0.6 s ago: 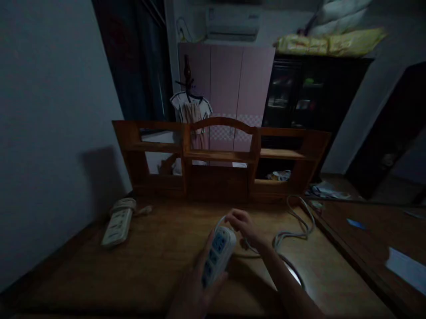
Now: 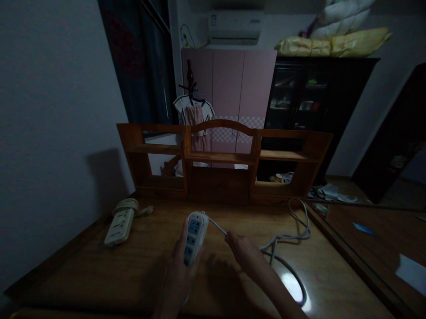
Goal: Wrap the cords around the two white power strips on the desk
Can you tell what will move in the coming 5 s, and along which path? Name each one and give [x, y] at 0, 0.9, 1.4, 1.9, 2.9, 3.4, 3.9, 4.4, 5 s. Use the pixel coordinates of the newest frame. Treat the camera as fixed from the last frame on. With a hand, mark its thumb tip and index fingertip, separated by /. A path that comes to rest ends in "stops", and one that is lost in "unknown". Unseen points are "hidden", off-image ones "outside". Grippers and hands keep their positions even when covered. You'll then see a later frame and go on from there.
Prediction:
white power strip with blue sockets and cord: [192, 246] [232, 281] [236, 285] [213, 255] [220, 256] [217, 252] [222, 253] [228, 261] [231, 268]
left hand: [199, 245]/[185, 224] [228, 300]/[239, 260] [227, 297]/[231, 256] [222, 264]/[203, 235] [228, 266]/[211, 241] [224, 261]/[212, 237] [223, 260]/[216, 237] [225, 272]/[228, 248] [227, 277]/[232, 255]
right hand: [228, 240]/[228, 242] [247, 253]/[252, 246] [239, 245]/[245, 247] [226, 257]/[233, 263] [242, 276]/[246, 279] [241, 269]/[243, 273] [245, 270]/[247, 274] [251, 258]/[248, 246] [241, 255]/[236, 240]

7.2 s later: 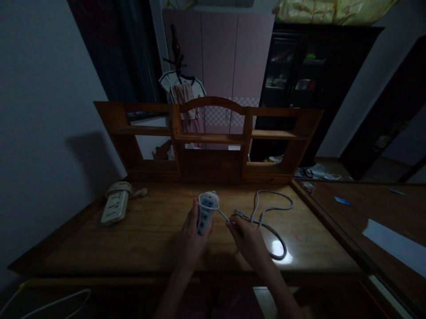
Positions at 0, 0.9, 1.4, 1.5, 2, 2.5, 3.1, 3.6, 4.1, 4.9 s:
white power strip with blue sockets and cord: [205, 215] [222, 246] [234, 255] [233, 245] [204, 216] [196, 211] [221, 239] [214, 225] [208, 190] [201, 181]
left hand: [209, 221]/[194, 201] [213, 255]/[234, 231] [225, 264]/[238, 237] [222, 255]/[230, 225] [209, 221]/[194, 201] [196, 220]/[190, 199] [217, 243]/[232, 228] [213, 234]/[205, 215] [209, 199]/[202, 181] [199, 189]/[194, 173]
right hand: [230, 225]/[228, 228] [242, 238]/[239, 231] [241, 229]/[240, 226] [237, 221]/[237, 221] [232, 222]/[232, 224] [243, 222]/[243, 223] [238, 204]/[240, 203] [225, 209]/[226, 213] [228, 202]/[225, 195] [271, 187]/[268, 186]

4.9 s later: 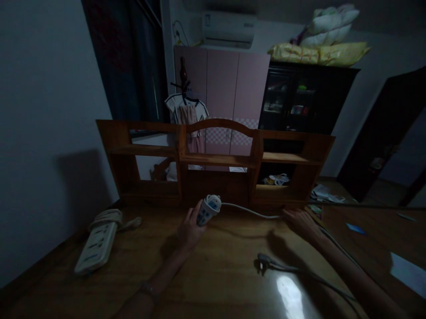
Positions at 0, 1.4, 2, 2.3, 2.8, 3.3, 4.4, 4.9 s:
white power strip with blue sockets and cord: [208, 210] [215, 215] [192, 204] [200, 208] [199, 207] [203, 215] [220, 228] [211, 213]
left hand: [205, 220]/[201, 200] [210, 223]/[212, 207] [200, 211]/[186, 199] [206, 218]/[194, 200] [204, 214]/[193, 198] [203, 223]/[200, 206] [217, 230]/[223, 219] [212, 221]/[207, 204]
right hand: [289, 218]/[284, 216] [282, 186]/[272, 177] [216, 214]/[210, 215] [211, 214]/[206, 201] [222, 217]/[220, 220] [226, 211]/[225, 213] [233, 209]/[226, 207] [222, 211]/[218, 214]

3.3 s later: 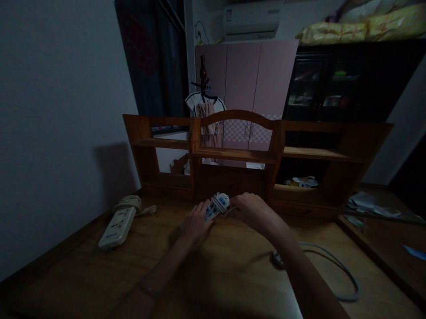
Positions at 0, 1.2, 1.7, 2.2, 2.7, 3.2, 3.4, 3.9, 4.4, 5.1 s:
white power strip with blue sockets and cord: [212, 210] [228, 226] [220, 209] [207, 201] [209, 207] [220, 222] [225, 225] [225, 221] [216, 205] [196, 198]
left hand: [212, 219]/[210, 201] [225, 228]/[232, 216] [221, 218]/[216, 198] unknown
right hand: [235, 208]/[234, 210] [243, 207]/[236, 204] [232, 208]/[229, 211] [230, 214]/[225, 215] [226, 204]/[225, 208] [225, 205]/[226, 207] [227, 206]/[230, 204] [226, 201]/[225, 203] [227, 201]/[222, 202] [223, 203]/[220, 204]

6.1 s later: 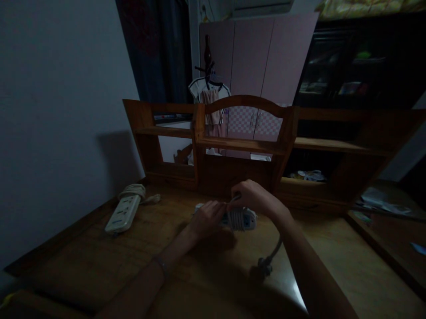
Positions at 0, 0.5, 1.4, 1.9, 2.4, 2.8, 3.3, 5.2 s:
white power strip with blue sockets and cord: [228, 217] [228, 218] [228, 219] [230, 220] [218, 197] [196, 183] [207, 188] [222, 202]
left hand: [226, 221]/[228, 209] [235, 237]/[230, 209] [223, 216]/[228, 211] [230, 232]/[224, 202] [221, 209]/[211, 189] [206, 191]/[187, 183] [213, 198]/[199, 184] [220, 211]/[220, 194]
right hand: [229, 208]/[235, 203] [228, 204]/[233, 201] [232, 204]/[240, 202] [229, 200]/[233, 204] [221, 202]/[219, 203] [226, 204]/[220, 200] [226, 203]/[223, 206] unknown

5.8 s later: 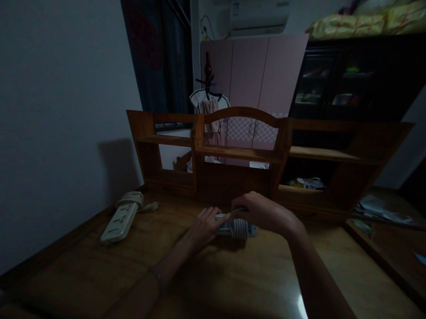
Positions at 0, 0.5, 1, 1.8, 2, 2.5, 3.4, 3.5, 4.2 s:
white power strip with blue sockets and cord: [229, 227] [242, 237] [222, 202] [206, 193] [210, 194] [209, 193] [212, 201] [213, 202] [211, 197]
left hand: [219, 227]/[230, 216] [226, 237]/[230, 224] [220, 214]/[211, 194] unknown
right hand: [237, 214]/[236, 218] [243, 210]/[240, 209] [232, 202]/[228, 202] [217, 205]/[217, 198] [216, 202]/[220, 198] [216, 199]/[220, 198] [222, 214]/[216, 209] [222, 214]/[217, 210] [216, 203]/[215, 188]

